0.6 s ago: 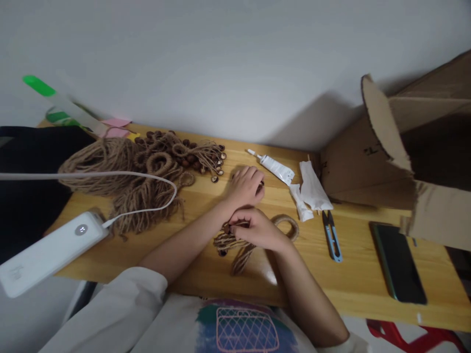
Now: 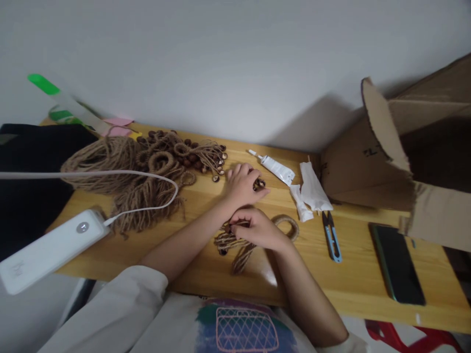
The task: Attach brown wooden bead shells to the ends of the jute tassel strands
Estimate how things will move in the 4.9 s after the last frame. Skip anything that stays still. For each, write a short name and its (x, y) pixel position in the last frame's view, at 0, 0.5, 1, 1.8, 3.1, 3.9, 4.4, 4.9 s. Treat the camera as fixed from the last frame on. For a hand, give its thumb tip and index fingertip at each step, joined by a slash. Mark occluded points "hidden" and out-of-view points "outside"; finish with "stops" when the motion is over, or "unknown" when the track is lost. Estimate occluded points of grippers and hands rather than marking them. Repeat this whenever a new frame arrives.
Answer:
brown wooden bead shell: (262, 183) (263, 184) (260, 184) (260, 186) (261, 186) (261, 187) (262, 188) (280, 187)
left hand: (268, 191)/(259, 178) (265, 189)/(263, 180) (260, 188)/(260, 183) stops

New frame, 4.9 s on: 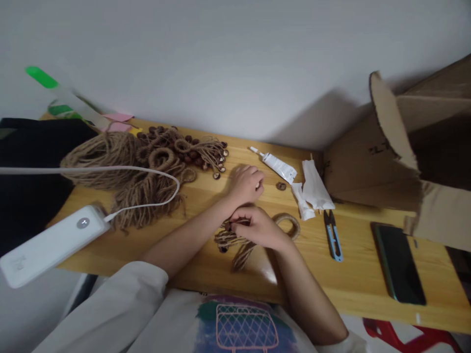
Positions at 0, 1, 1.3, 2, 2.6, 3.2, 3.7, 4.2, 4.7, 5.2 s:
brown wooden bead shell: (227, 225) (229, 234) stops
small heap of brown bead shells: hidden (240, 178) (240, 178) (240, 178) (238, 177) (260, 184) hidden hidden hidden hidden
brown wooden bead shell: (281, 185) (282, 186) (284, 187) (282, 188) hidden hidden hidden hidden hidden (260, 176)
left hand: (260, 183)/(261, 184) (274, 201)/(284, 188) (276, 206)/(286, 188) (277, 208)/(283, 190) (268, 192)/(268, 188) (265, 187)/(260, 171) (265, 184)/(267, 174) (261, 179)/(266, 178) (263, 181)/(261, 181) (260, 181)/(259, 172)

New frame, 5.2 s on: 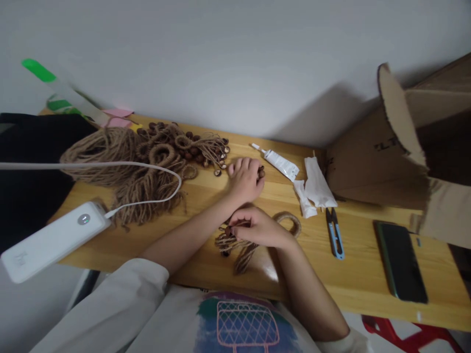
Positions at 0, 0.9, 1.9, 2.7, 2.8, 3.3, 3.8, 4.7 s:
small heap of brown bead shells: hidden hidden hidden (245, 168) (245, 168) (245, 168) (245, 168) (254, 189)
brown wooden bead shell: (261, 174) (277, 175) (278, 175) hidden hidden hidden hidden (269, 182)
left hand: (261, 178)/(261, 169) (272, 191)/(277, 172) (270, 187)/(270, 173) (277, 174)/(274, 176) (277, 174)/(274, 177) (275, 174)/(275, 177) (270, 178)/(273, 179) (270, 177)/(272, 169)

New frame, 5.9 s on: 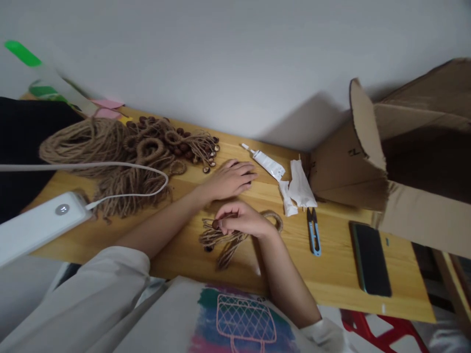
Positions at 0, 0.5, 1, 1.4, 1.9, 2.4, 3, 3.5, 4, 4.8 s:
left hand: (250, 185)/(258, 177) (249, 183)/(256, 177) (248, 181)/(255, 176) (246, 177)/(253, 177) (243, 171)/(245, 172) (240, 169)/(242, 170) (239, 170)/(243, 170) (242, 164)/(247, 165) (249, 162)/(252, 161) (240, 131)/(250, 150)

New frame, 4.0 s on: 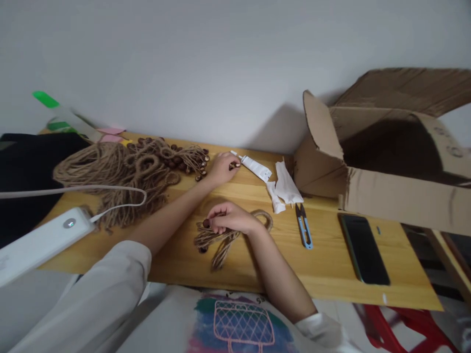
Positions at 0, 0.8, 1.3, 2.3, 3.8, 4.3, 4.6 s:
left hand: (237, 168)/(240, 166) (223, 141)/(235, 157) (240, 178)/(241, 164) (241, 174)/(241, 164) (240, 167)/(240, 167) (242, 168)/(240, 165) (236, 159)/(238, 161)

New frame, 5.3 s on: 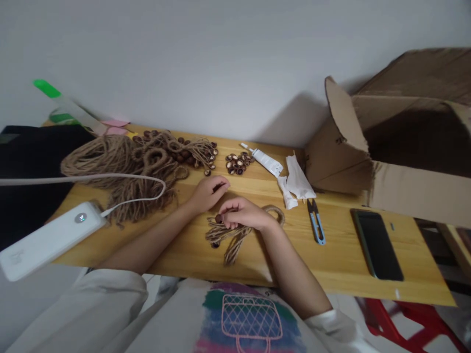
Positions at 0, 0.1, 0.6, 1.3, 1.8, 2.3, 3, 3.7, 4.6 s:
brown wooden bead shell: (219, 219) (218, 219) (218, 216) (228, 196) stops
left hand: (226, 186)/(228, 189) (226, 186)/(228, 189) (225, 187)/(227, 190) (228, 202)/(232, 193) (231, 202)/(232, 194) stops
right hand: (222, 220)/(219, 221) (222, 221)/(219, 222) (223, 219)/(218, 218) (232, 201)/(232, 203) stops

